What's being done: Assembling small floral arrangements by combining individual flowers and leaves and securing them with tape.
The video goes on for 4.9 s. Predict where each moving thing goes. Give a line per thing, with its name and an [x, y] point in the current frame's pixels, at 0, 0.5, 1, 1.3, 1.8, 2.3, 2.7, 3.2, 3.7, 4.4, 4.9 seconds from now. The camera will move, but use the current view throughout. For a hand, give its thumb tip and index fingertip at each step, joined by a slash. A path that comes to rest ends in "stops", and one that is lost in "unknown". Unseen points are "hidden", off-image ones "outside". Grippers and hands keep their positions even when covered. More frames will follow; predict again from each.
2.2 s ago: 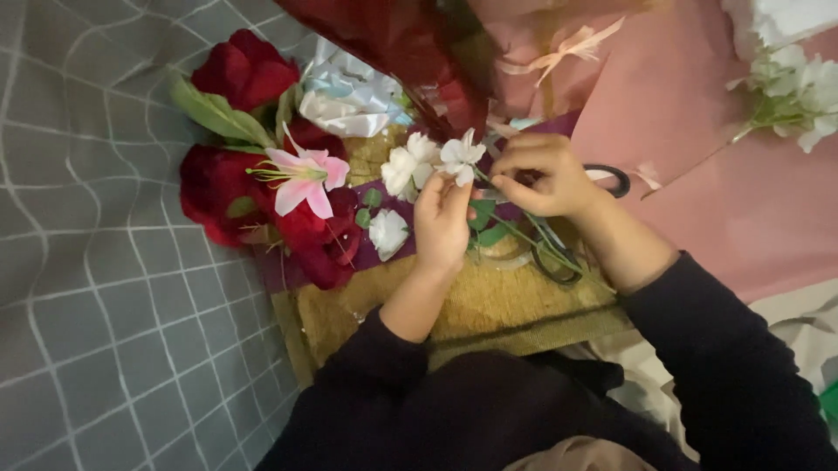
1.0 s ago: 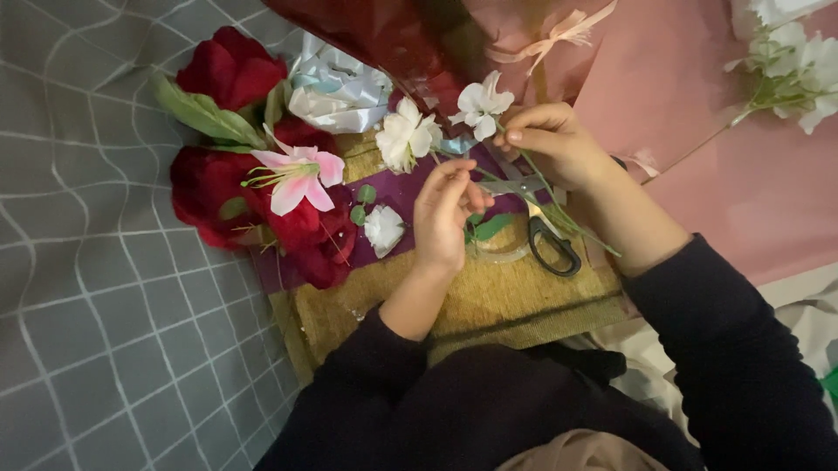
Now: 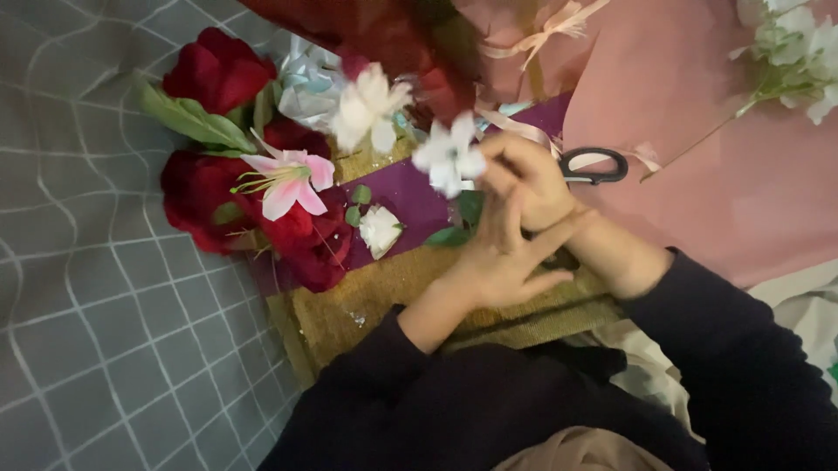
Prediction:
white flower sprig with two blooms: [416, 136] [430, 166] [426, 180] [425, 172] [476, 145] [476, 132] [467, 139] [448, 168] [441, 179] stops
roll of clear tape: [497, 238] [497, 238] [497, 238] [497, 238] [507, 242] [496, 245] [481, 251] [466, 202] [504, 212] [493, 203] [497, 218]
left hand: [574, 273]/[588, 224] [483, 181]/[479, 173] [466, 187]/[467, 176] [455, 177]/[454, 163] [522, 235]/[509, 219] [507, 261]/[496, 250] [471, 244]/[463, 247] [442, 253]/[436, 234] [495, 228]/[484, 211] [503, 221]/[485, 200] [512, 228]/[502, 215]
right hand: [475, 164]/[470, 168] [478, 169]/[479, 172] [488, 184]/[480, 182] [494, 189]/[482, 186] [522, 143]/[516, 140] [521, 135]/[518, 135] [518, 142]/[513, 142] [501, 160]/[495, 156] [540, 176]/[521, 185] [533, 182]/[511, 175] [529, 197]/[503, 189]

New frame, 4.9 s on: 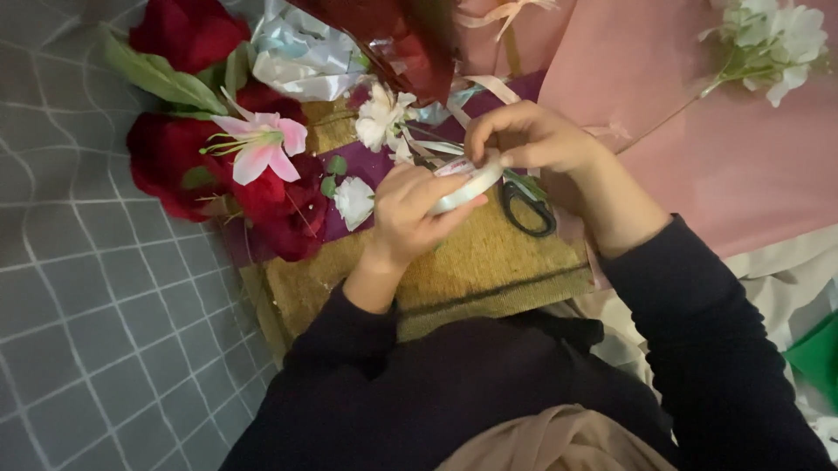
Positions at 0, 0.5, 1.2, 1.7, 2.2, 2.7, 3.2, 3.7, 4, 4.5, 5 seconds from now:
roll of clear tape: [465, 186] [480, 164] [500, 150] [507, 141] [505, 133] [500, 136] [485, 153] [451, 154] [452, 153] [424, 180] [428, 181]
black-handled scissors: [521, 192] [521, 192] [521, 192] [521, 192] [521, 192] [521, 192] [521, 192] [511, 162] [512, 159] [521, 147] [527, 137]
left hand: [478, 195]/[469, 182] [472, 197]/[460, 174] [463, 180]/[465, 173] [474, 184]/[473, 175] [483, 203]/[469, 205] [485, 207]/[477, 196] [459, 181]/[460, 163] [452, 173]/[395, 126] [456, 169]/[404, 123] [401, 163]/[337, 121] [411, 166]/[355, 116]
right hand: [498, 167]/[474, 159] [534, 135]/[508, 140] [549, 115]/[531, 128] [528, 86]/[542, 118] [522, 91]/[539, 119] [511, 78]/[528, 117] [514, 116]/[506, 110] [509, 182]/[498, 146] [497, 177]/[497, 143] [512, 160]/[501, 130] [522, 153]/[522, 126]

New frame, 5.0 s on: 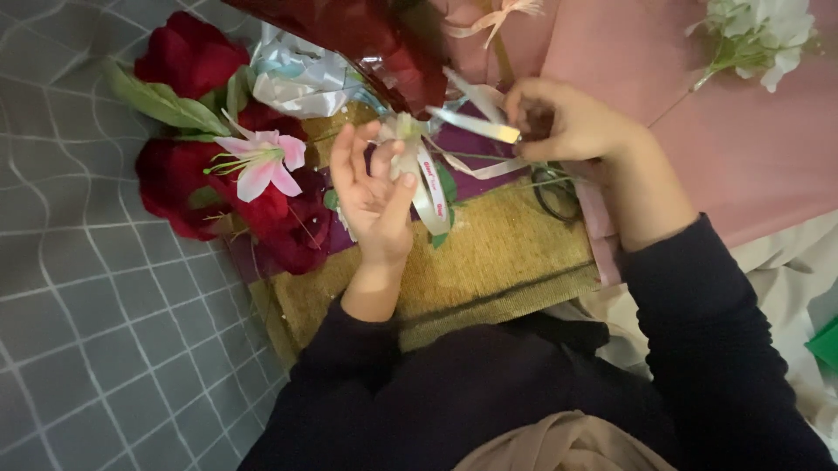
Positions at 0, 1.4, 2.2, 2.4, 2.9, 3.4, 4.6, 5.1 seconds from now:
roll of clear tape: [427, 187] [397, 213] [394, 204] [395, 205] [387, 205] [394, 196] [392, 198] [387, 205]
black-handled scissors: [521, 139] [548, 177] [530, 216] [532, 211] [477, 204] [522, 209] [523, 210] [552, 199]
left hand: [410, 174]/[352, 129] [438, 174]/[410, 134] [421, 161]/[384, 116] [416, 163]/[390, 116] [417, 162]/[389, 120] [421, 161]/[381, 120] [438, 171]/[407, 131] [438, 172]/[404, 132]
right hand: [519, 155]/[517, 128] [604, 188]/[584, 145] [620, 236]/[563, 212] [638, 233]/[574, 213] [632, 194]/[541, 182] [603, 248]/[554, 167] [613, 257]/[519, 172] [641, 256]/[540, 154]

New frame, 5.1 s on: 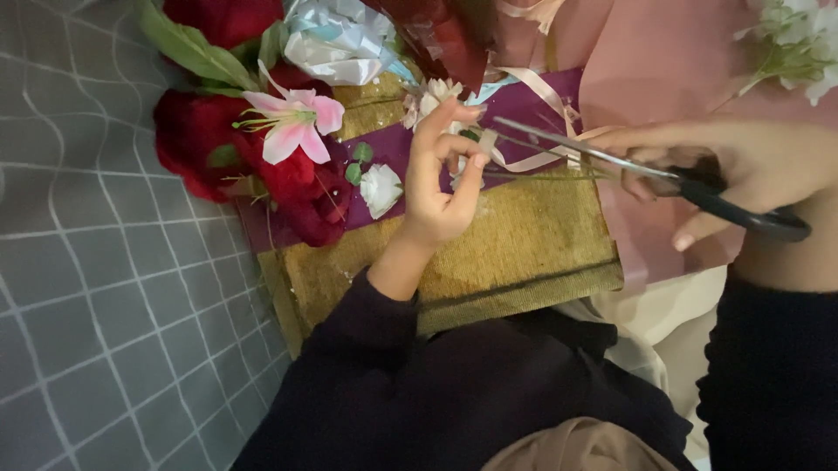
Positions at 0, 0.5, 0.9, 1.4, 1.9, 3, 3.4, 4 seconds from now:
roll of clear tape: [478, 160] [488, 181] [487, 198] [478, 224] [476, 187] stops
black-handled scissors: [648, 171] [548, 136] [543, 134] [502, 155] [588, 152] [597, 205] [727, 142] [639, 89]
small strip of clear tape: [467, 115] [480, 114] [442, 100] hidden hidden hidden hidden hidden
left hand: [477, 151]/[452, 104] [495, 172]/[447, 96] [481, 158]/[429, 99] [444, 129]/[397, 81] [457, 139]/[409, 95] [459, 141]/[416, 105] [445, 132]/[412, 102] [435, 126]/[412, 96]
right hand: [678, 254]/[582, 143] [520, 182]/[530, 85] [512, 164]/[546, 95] [492, 204]/[501, 141] [581, 215]/[571, 138] [659, 235]/[574, 201] [693, 203]/[718, 113] [621, 115]/[634, 63]

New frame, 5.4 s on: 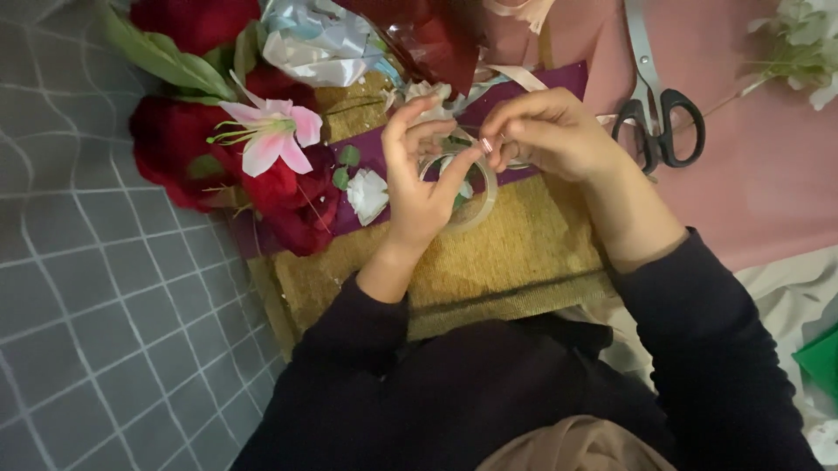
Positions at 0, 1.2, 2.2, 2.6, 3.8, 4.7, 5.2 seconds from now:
small strip of clear tape: [482, 145] [481, 143] [475, 145] [473, 143] [490, 138] [497, 160] [490, 153]
left hand: [479, 152]/[427, 103] [473, 155]/[455, 133] [468, 151]/[446, 132] [470, 156]/[450, 134] [485, 164]/[460, 132] [486, 162]/[492, 153] [475, 162]/[484, 158]
right hand: [505, 132]/[484, 132] [487, 137]/[484, 134] [476, 150]/[474, 134] [475, 141]/[474, 142] [495, 111]/[495, 109] [537, 81]/[542, 74] [545, 74]/[549, 67]

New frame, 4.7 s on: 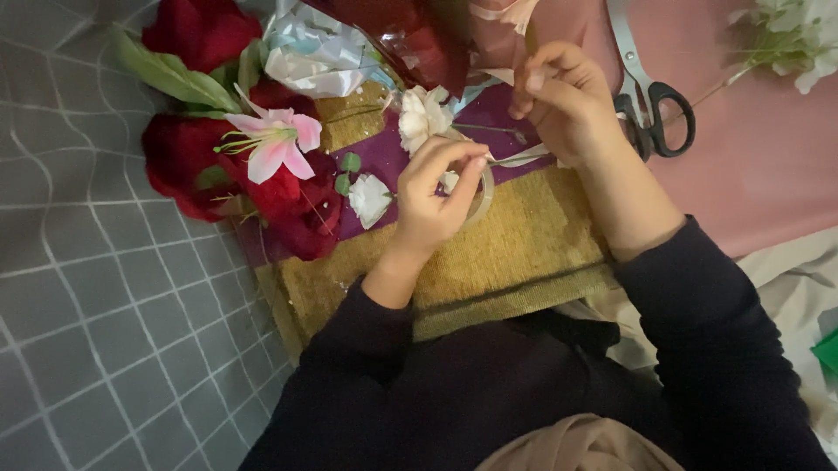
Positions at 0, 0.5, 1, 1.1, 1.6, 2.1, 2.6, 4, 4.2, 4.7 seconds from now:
small strip of clear tape: [490, 157] [483, 151] [487, 157] [486, 160] [480, 157] [475, 154] [469, 150] [479, 146] stops
left hand: [479, 159]/[484, 151] [469, 160]/[477, 156] [478, 162]/[488, 160] [480, 165]/[479, 182] [482, 171]/[450, 199] [485, 185]/[480, 169] [461, 154]/[477, 166] [470, 155]/[470, 120] [466, 153]/[466, 124] [471, 152]/[466, 131]
right hand: [525, 81]/[530, 74] [532, 74]/[536, 68] [528, 79]/[532, 72] [528, 81]/[533, 72] [528, 78]/[532, 69] [528, 79]/[529, 68] [518, 129]/[518, 119] [495, 153]/[486, 140] [493, 153]/[486, 139] [499, 144]/[491, 131]

